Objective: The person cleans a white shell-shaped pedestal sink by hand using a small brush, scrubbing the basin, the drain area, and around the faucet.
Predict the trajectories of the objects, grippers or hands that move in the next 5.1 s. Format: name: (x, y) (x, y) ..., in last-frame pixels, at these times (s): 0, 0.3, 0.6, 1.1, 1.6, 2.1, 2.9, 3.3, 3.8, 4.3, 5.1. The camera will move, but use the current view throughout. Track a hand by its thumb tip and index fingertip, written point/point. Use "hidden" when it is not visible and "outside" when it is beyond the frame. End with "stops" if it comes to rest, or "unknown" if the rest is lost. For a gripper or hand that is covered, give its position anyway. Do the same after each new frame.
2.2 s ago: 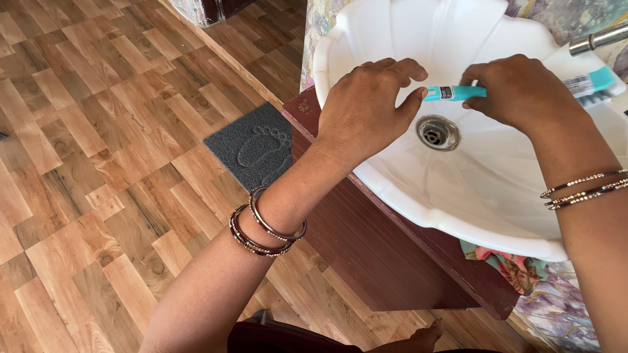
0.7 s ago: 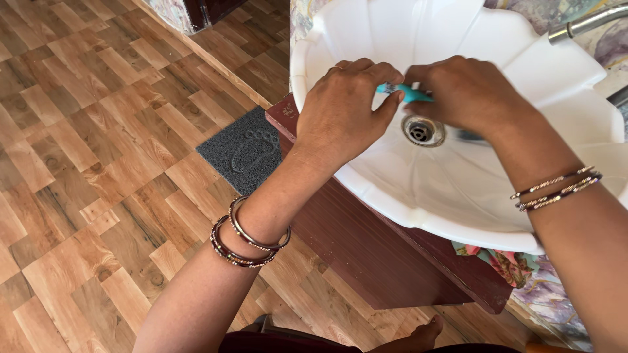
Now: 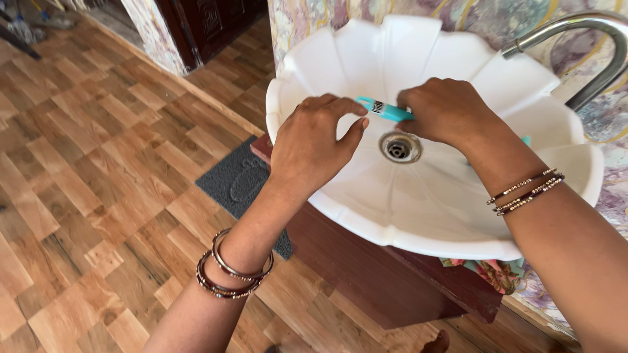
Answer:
turquoise scrub brush with dark bristles: (444, 126) (396, 155) (453, 127) (437, 126) (416, 133) (397, 138) (429, 108) (427, 102) (423, 103) (399, 119) (446, 128)
right hand: (402, 133)/(410, 117) (363, 155)/(374, 142) (408, 132)/(420, 120) (401, 138)/(401, 123) (386, 135)/(390, 118) (367, 143)/(369, 126) (400, 126)/(400, 114) (399, 119)/(401, 107) (396, 121)/(398, 107) (390, 136)/(391, 116) (401, 144)/(410, 124)

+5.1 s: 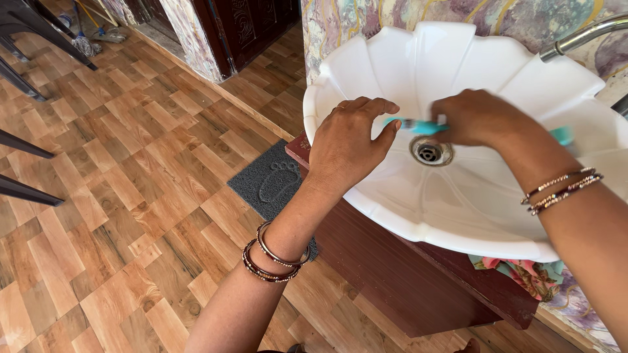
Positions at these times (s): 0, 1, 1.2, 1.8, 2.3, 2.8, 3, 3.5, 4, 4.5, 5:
turquoise scrub brush with dark bristles: (477, 131) (465, 139) (442, 164) (414, 129) (399, 120) (406, 110) (410, 104) (465, 105) (443, 117) (423, 129) (423, 137)
left hand: (396, 125)/(393, 111) (396, 126)/(392, 114) (398, 124)/(393, 113) (398, 126)/(393, 109) (397, 124)/(389, 89) (392, 118)/(391, 104) (386, 111)/(386, 102) (395, 125)/(402, 123) (384, 103)/(385, 79) (382, 103)/(383, 79) (387, 100)/(388, 76)
right hand: (429, 146)/(439, 127) (434, 140)/(439, 124) (397, 153)/(404, 140) (397, 146)/(392, 132) (395, 134)/(382, 116) (406, 126)/(398, 110) (405, 104)/(390, 103) (470, 128)/(471, 96) (460, 136)/(457, 120) (435, 142)/(428, 127) (436, 152)/(430, 136)

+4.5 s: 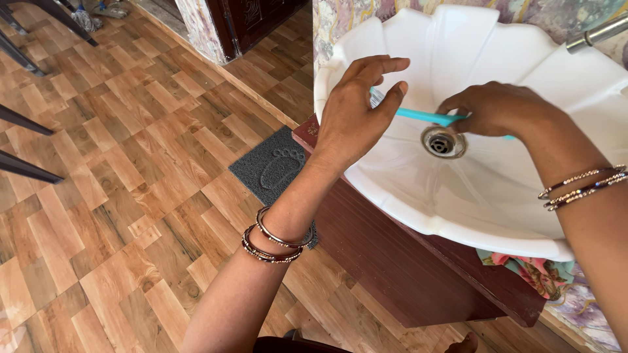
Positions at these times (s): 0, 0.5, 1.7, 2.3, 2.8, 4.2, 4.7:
turquoise scrub brush with dark bristles: (440, 119) (439, 127) (478, 128) (477, 122) (491, 124) (439, 93) (476, 43)
left hand: (404, 88)/(406, 63) (410, 85)/(412, 59) (399, 92)/(396, 70) (395, 94)/(394, 72) (399, 92)/(399, 76) (388, 84)/(390, 72) (386, 86)/(390, 76)
right hand: (452, 133)/(444, 117) (452, 143)/(446, 126) (492, 128)/(484, 126) (487, 116)/(485, 117) (509, 117)/(496, 118) (448, 113)/(456, 101) (480, 57)/(494, 52)

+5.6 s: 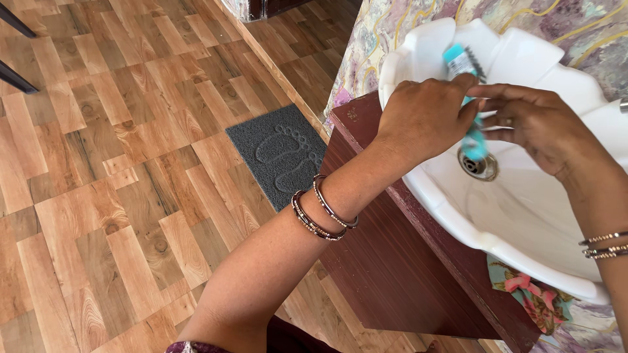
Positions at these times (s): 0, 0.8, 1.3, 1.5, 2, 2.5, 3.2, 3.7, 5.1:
turquoise scrub brush with dark bristles: (468, 101) (493, 90) (499, 105) (532, 101) (540, 104) (527, 106) (514, 127) (553, 128) (521, 135)
left hand: (478, 104)/(465, 89) (495, 94)/(494, 84) (476, 97)/(472, 79) (469, 107)/(466, 99) (471, 90)/(469, 88) (469, 88)/(471, 80) (465, 89)/(471, 77) (464, 91)/(463, 91) (463, 87)/(464, 84)
right hand: (500, 107)/(475, 99) (476, 122)/(490, 124) (486, 120)/(488, 97) (506, 116)/(511, 99) (528, 120)/(507, 105) (504, 123)/(500, 105) (494, 126)/(489, 104) (522, 128)/(516, 109) (490, 141)/(484, 118)

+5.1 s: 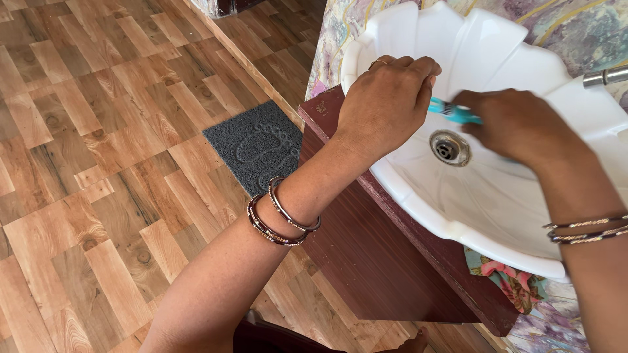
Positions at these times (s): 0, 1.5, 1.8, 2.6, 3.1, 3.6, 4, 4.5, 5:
turquoise scrub brush with dark bristles: (488, 122) (453, 150) (514, 140) (449, 129) (459, 119) (477, 112) (500, 107) (499, 120) (471, 112)
left hand: (425, 79)/(427, 75) (426, 96)/(425, 94) (424, 93)/(425, 85) (427, 86)/(427, 83) (426, 90)/(427, 88) (428, 93)/(425, 88) (424, 93)/(424, 89) (423, 95)/(421, 93) (423, 98)/(422, 97)
right hand: (459, 130)/(452, 107) (422, 140)/(422, 120) (468, 132)/(468, 113) (422, 141)/(415, 116) (440, 142)/(430, 126) (453, 133)/(443, 116) (475, 125)/(469, 111) (461, 131)/(461, 112) (446, 125)/(435, 107)

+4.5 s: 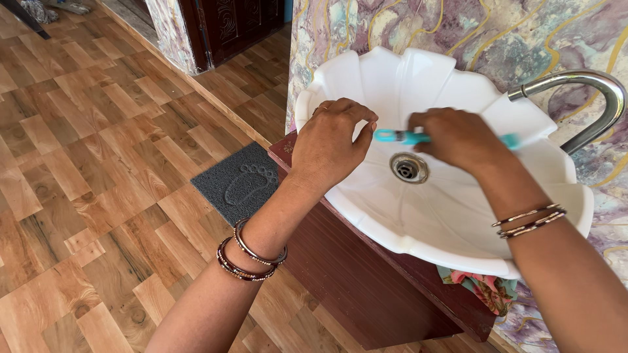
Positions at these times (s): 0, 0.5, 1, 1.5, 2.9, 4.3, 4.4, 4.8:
turquoise scrub brush with dark bristles: (446, 138) (419, 134) (408, 142) (391, 143) (441, 142) (454, 153) (445, 148) (455, 157)
left hand: (369, 127)/(369, 125) (370, 129)/(371, 128) (371, 129)/(371, 127) (372, 123)/(372, 109) (369, 126)/(370, 114) (374, 125)/(376, 115) stops
right hand: (415, 151)/(412, 135) (399, 148)/(388, 134) (391, 160)/(379, 140) (382, 157)/(380, 141) (459, 161)/(453, 142) (470, 163)/(455, 150) (463, 160)/(449, 148) (470, 165)/(455, 152)

